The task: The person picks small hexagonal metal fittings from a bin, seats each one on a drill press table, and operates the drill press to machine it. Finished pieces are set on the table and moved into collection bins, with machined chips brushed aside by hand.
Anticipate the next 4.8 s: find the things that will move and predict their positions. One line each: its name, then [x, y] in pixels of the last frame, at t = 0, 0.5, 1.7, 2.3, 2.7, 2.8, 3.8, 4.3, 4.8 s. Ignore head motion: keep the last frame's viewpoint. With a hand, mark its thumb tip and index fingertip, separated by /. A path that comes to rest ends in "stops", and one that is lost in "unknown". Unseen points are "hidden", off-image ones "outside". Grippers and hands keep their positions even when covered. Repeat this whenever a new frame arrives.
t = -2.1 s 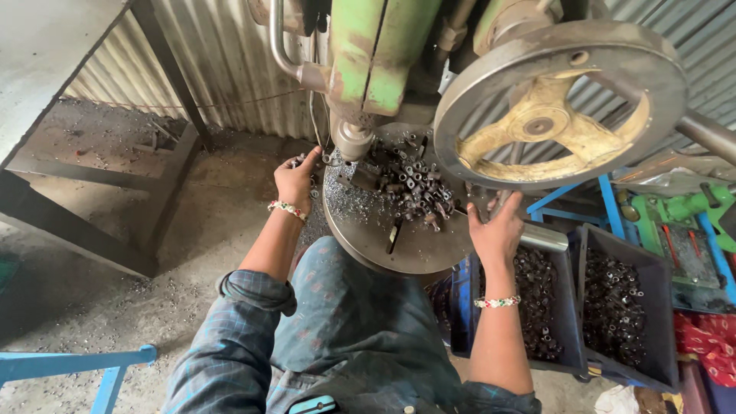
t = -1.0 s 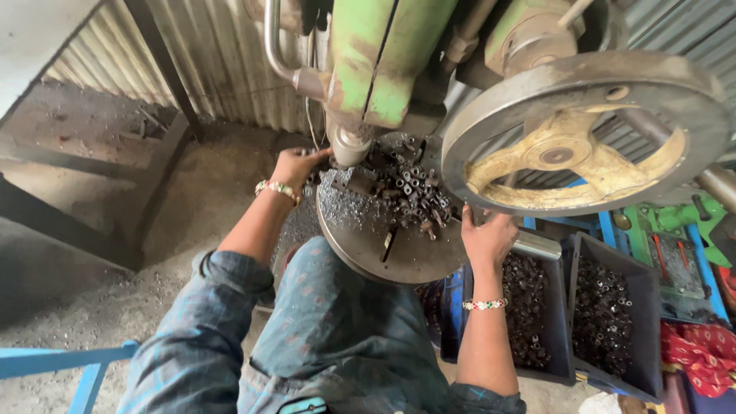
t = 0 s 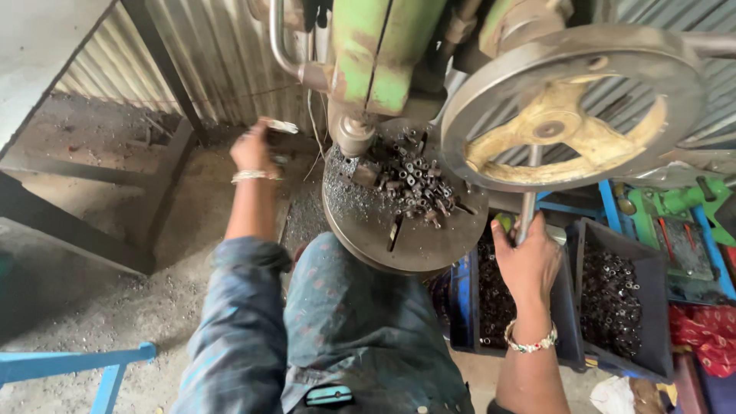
steel drill press feed lever: [531, 190] [506, 186] [503, 177] [513, 177] [516, 175] [518, 176] [530, 126] [510, 176] [505, 170]
handful of hexagonal metal fittings: [271, 149] [323, 286] hidden hidden hidden hidden hidden hidden hidden
handful of hexagonal metal fittings: hidden hidden hidden [422, 210] [303, 183] [305, 162] [320, 159] [301, 156] [324, 163]
left hand: [268, 118]/[268, 127] [324, 262]/[326, 265] [445, 215]/[450, 194] [427, 220]/[428, 201] [303, 180]/[301, 172] [310, 164]/[307, 155] [325, 150]/[329, 148] [297, 141]/[297, 154] [327, 144]/[326, 153]
right hand: [492, 225]/[517, 227] [470, 206]/[499, 198] [469, 205]/[497, 201] [476, 203]/[505, 200] [478, 203]/[506, 198] [478, 202]/[507, 200] [475, 108]/[509, 96] [468, 200]/[503, 191] [466, 196]/[503, 185]

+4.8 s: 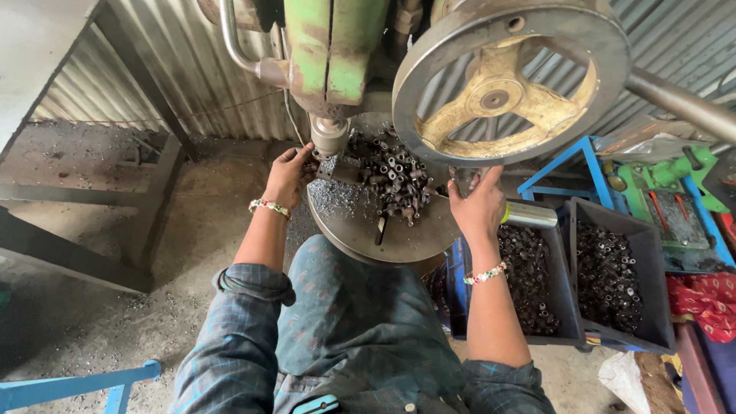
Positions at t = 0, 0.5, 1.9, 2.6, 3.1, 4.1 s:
steel drill press feed lever: [486, 155] [514, 114] [490, 148] [492, 151] [491, 146] [491, 157]
handful of hexagonal metal fittings: hidden hidden [380, 197] [291, 170] [303, 155] [290, 159]
left hand: [309, 145]/[309, 155] [311, 146]/[314, 154] [383, 211]/[385, 199] [304, 161]/[300, 156] [315, 147]/[318, 150] [281, 143]/[283, 143]
right hand: [451, 184]/[486, 170] [458, 107]/[495, 92] [458, 179]/[487, 173] [458, 183]/[488, 175] [454, 175]/[480, 165] [454, 191]/[488, 176]

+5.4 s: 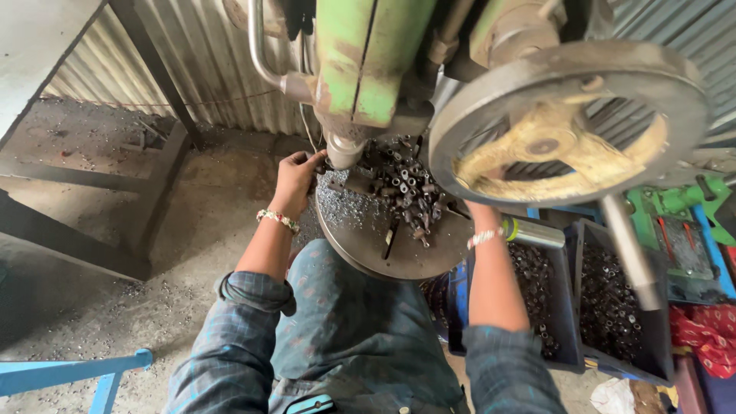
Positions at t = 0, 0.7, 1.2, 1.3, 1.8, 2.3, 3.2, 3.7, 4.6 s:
steel drill press feed lever: [523, 161] [514, 184] [504, 178] [504, 181] [505, 180] [508, 174] [538, 140] [507, 174] [510, 172]
handful of hexagonal metal fittings: [313, 169] [313, 161] [311, 222] [367, 232] hidden hidden hidden hidden hidden
handful of hexagonal metal fittings: hidden hidden hidden hidden [394, 221] [303, 167] [311, 161] [302, 167] [307, 152]
left hand: [323, 151]/[319, 162] [311, 137]/[310, 150] [315, 202]/[318, 202] [372, 228]/[376, 222] [389, 229]/[392, 219] [322, 160]/[318, 159] [321, 159]/[323, 158] [308, 153]/[307, 165] [319, 149]/[312, 153]
right hand: [463, 158]/[496, 148] [473, 213]/[504, 206] [468, 203]/[509, 191] [467, 203]/[504, 193] [469, 205]/[500, 198] [468, 201]/[504, 191] [478, 128]/[506, 118] [465, 206]/[501, 194] [465, 203]/[498, 193]

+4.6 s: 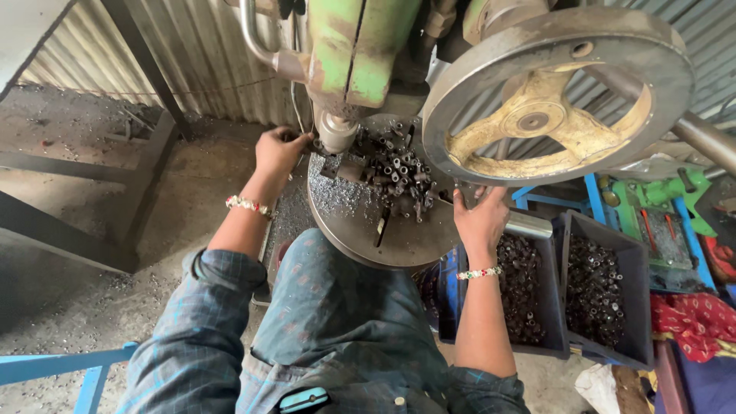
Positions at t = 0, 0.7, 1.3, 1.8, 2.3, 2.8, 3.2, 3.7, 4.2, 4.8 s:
steel drill press feed lever: [500, 161] [530, 132] [504, 182] [496, 173] [498, 169] [501, 168] [501, 170] [516, 152] [521, 144] [498, 163]
handful of hexagonal metal fittings: [299, 140] [305, 156] [215, 150] hidden hidden hidden hidden hidden hidden hidden
handful of hexagonal metal fittings: hidden hidden hidden hidden [379, 202] [292, 162] [301, 162] [308, 161] [302, 160] [298, 156]
left hand: [311, 137]/[303, 141] [315, 142]/[313, 150] [201, 131]/[207, 135] [390, 218]/[399, 206] [384, 220]/[381, 213] [295, 148]/[294, 150] [303, 142]/[304, 148] [313, 144]/[316, 145] [306, 145]/[307, 143] [301, 138]/[303, 146]
right hand: [456, 191]/[489, 181] [468, 113]/[500, 105] [467, 208]/[498, 202] [461, 199]/[490, 196] [462, 199]/[491, 195] [462, 195]/[491, 192] [462, 196]/[492, 189] [454, 152]/[483, 143] [462, 146]/[489, 136] [457, 195]/[492, 186]

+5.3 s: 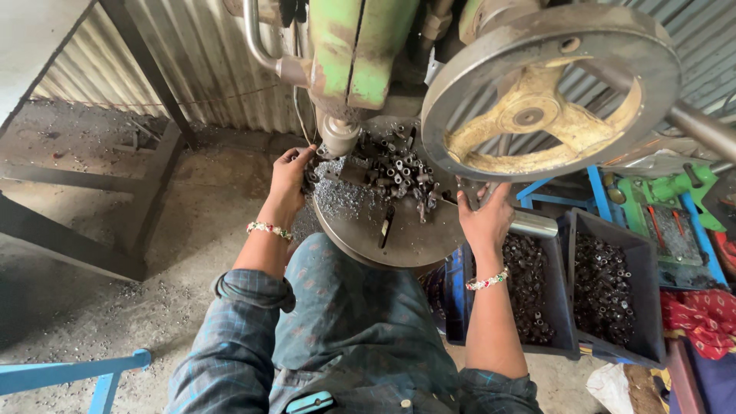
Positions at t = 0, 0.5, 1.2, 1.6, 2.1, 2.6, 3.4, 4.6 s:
steel drill press feed lever: [501, 161] [529, 142] [513, 183] [509, 174] [506, 172] [508, 169] [510, 171] [517, 145]
handful of hexagonal metal fittings: [308, 169] [309, 162] [284, 161] [295, 230] hidden hidden hidden hidden
handful of hexagonal metal fittings: hidden hidden hidden hidden [417, 203] [365, 221] [298, 159] [303, 160]
left hand: [311, 146]/[311, 152] [320, 149]/[319, 154] [274, 135]/[275, 142] [294, 206]/[298, 202] [420, 226]/[423, 224] [374, 213]/[372, 204] [312, 151]/[309, 148] [310, 148]/[310, 149]
right hand: [460, 194]/[493, 181] [460, 149]/[488, 135] [478, 210]/[509, 205] [472, 195]/[498, 194] [469, 195]/[495, 194] [470, 194]/[496, 194] [470, 192]/[498, 188] [462, 157]/[492, 146]

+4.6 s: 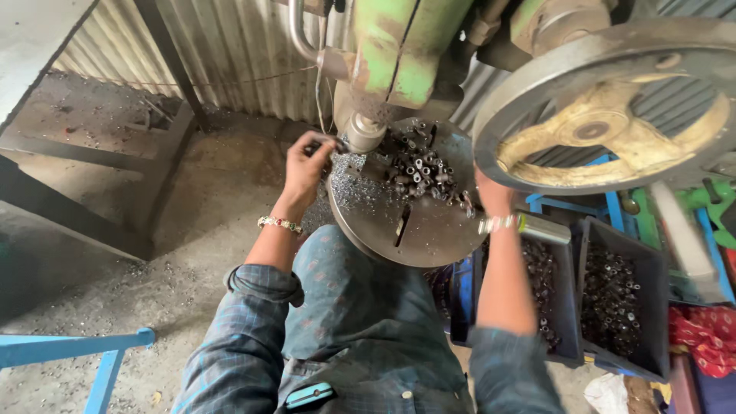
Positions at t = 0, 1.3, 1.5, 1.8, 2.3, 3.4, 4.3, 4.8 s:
steel drill press feed lever: [541, 149] [545, 149] [564, 132] [553, 139] [523, 164] [516, 166] [520, 166] [522, 168]
handful of hexagonal metal fittings: [321, 152] [330, 161] [331, 155] [332, 153] [303, 217] hidden hidden hidden
handful of hexagonal metal fittings: hidden hidden hidden hidden hidden [464, 200] [469, 186] [372, 220]
left hand: [329, 140]/[329, 141] [341, 138]/[343, 145] [343, 138]/[346, 141] [332, 131]/[335, 137] [297, 188]/[297, 188] [437, 244]/[440, 227] [475, 197]/[472, 192] [368, 205]/[374, 202]
right hand: [482, 158]/[513, 149] [475, 158]/[495, 143] [488, 122]/[513, 108] [488, 138]/[520, 125] [482, 191]/[520, 180] stops

